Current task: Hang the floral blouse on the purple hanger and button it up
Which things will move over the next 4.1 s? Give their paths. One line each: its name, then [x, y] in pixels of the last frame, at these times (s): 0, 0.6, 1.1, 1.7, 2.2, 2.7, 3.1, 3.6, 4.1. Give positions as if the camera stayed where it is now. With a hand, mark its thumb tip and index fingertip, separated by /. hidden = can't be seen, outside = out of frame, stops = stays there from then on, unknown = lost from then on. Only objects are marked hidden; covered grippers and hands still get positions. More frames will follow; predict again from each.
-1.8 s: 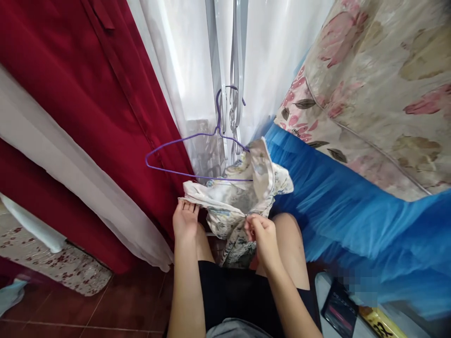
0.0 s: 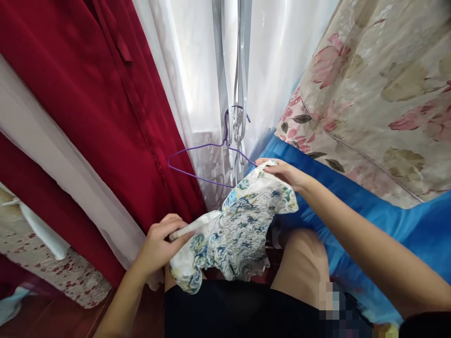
white and blue floral blouse: [236, 228] [233, 199] [240, 209] [241, 206] [167, 262] [233, 205] [228, 214] [239, 214] [240, 213]
purple wire hanger: [222, 164] [222, 164] [228, 154] [218, 145] [172, 210] [271, 163] [246, 167] [251, 170] [251, 170]
left hand: [192, 230]/[190, 231] [179, 163]/[183, 156] [191, 156]/[190, 166] [197, 152]/[186, 166] [197, 165]/[194, 186] unknown

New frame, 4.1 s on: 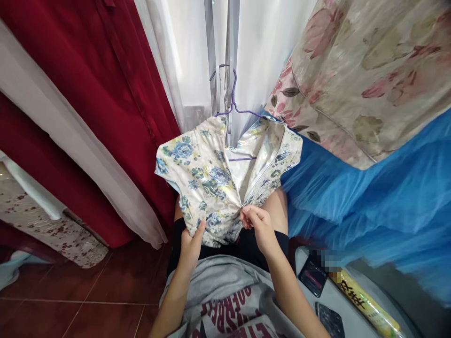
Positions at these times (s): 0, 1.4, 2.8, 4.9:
white and blue floral blouse: [224, 178] [232, 173] [246, 184] [246, 214]
left hand: [204, 221]/[202, 213] [237, 214]/[234, 221] [209, 175]/[210, 180] [207, 200]/[205, 197]
right hand: [244, 208]/[242, 223] [235, 125]/[226, 134] [272, 181]/[265, 187] [273, 203]/[279, 207]

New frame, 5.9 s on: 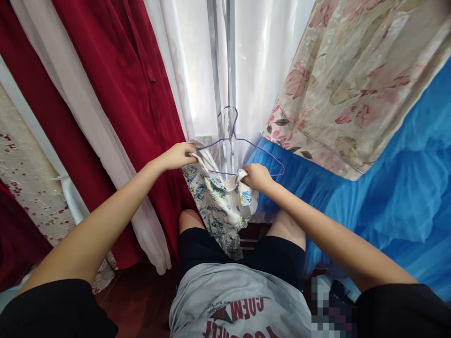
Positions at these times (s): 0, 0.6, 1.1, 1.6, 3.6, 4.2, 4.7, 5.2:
white and blue floral blouse: [222, 200] [239, 193] [240, 196] [234, 194] hidden [220, 200] [223, 190] [226, 190]
purple wire hanger: [235, 155] [235, 155] [235, 155] [235, 155] hidden [224, 155] stops
right hand: [244, 177]/[244, 177] [277, 158]/[280, 159] unknown

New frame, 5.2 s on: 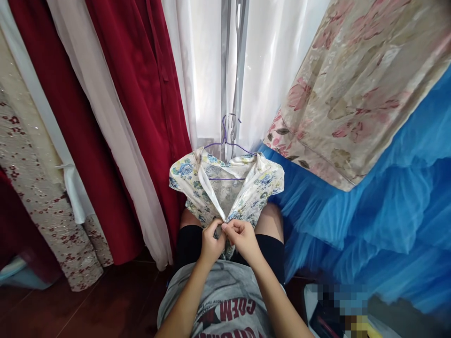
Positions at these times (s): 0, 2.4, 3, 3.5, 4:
white and blue floral blouse: [225, 191] [234, 223] [267, 231] [223, 201] [225, 193]
left hand: [226, 227]/[226, 230] [236, 195]/[238, 197] [246, 246]/[241, 242] [200, 186]/[197, 190] unknown
right hand: [221, 225]/[226, 235] [258, 199]/[256, 211] [272, 200]/[273, 196] [236, 151]/[240, 154] [241, 151]/[246, 152]

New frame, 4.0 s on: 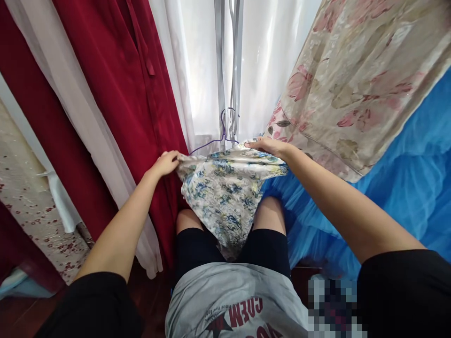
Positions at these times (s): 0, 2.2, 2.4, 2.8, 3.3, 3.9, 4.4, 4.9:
white and blue floral blouse: [227, 192] [233, 188] [233, 186] [230, 193] [232, 194] [230, 197] [231, 194] [237, 186]
purple wire hanger: [223, 145] [261, 141] [253, 130] [238, 150] stops
right hand: [243, 147]/[248, 148] [279, 172]/[286, 152] [275, 162]/[280, 144] [270, 176]/[271, 152] [256, 215]/[253, 214] [238, 208]/[242, 217] [238, 212]/[240, 221] [239, 213]/[240, 223]

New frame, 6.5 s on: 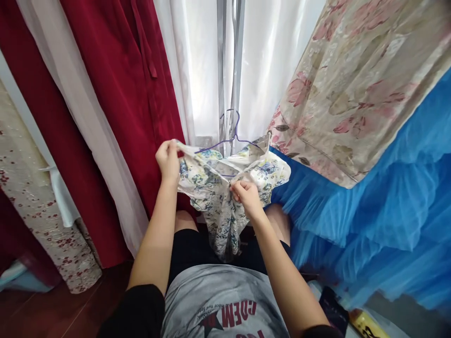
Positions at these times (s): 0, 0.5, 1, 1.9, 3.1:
white and blue floral blouse: [229, 192] [243, 197] [263, 206] [244, 227] [221, 201]
left hand: [176, 142]/[179, 148] [205, 185]/[207, 191] [243, 199]/[245, 204] [252, 186]/[266, 202] [183, 170]/[184, 171]
right hand: [232, 184]/[231, 192] [263, 193]/[263, 200] [239, 205]/[242, 205] [256, 209]/[254, 203] [246, 176]/[249, 180]

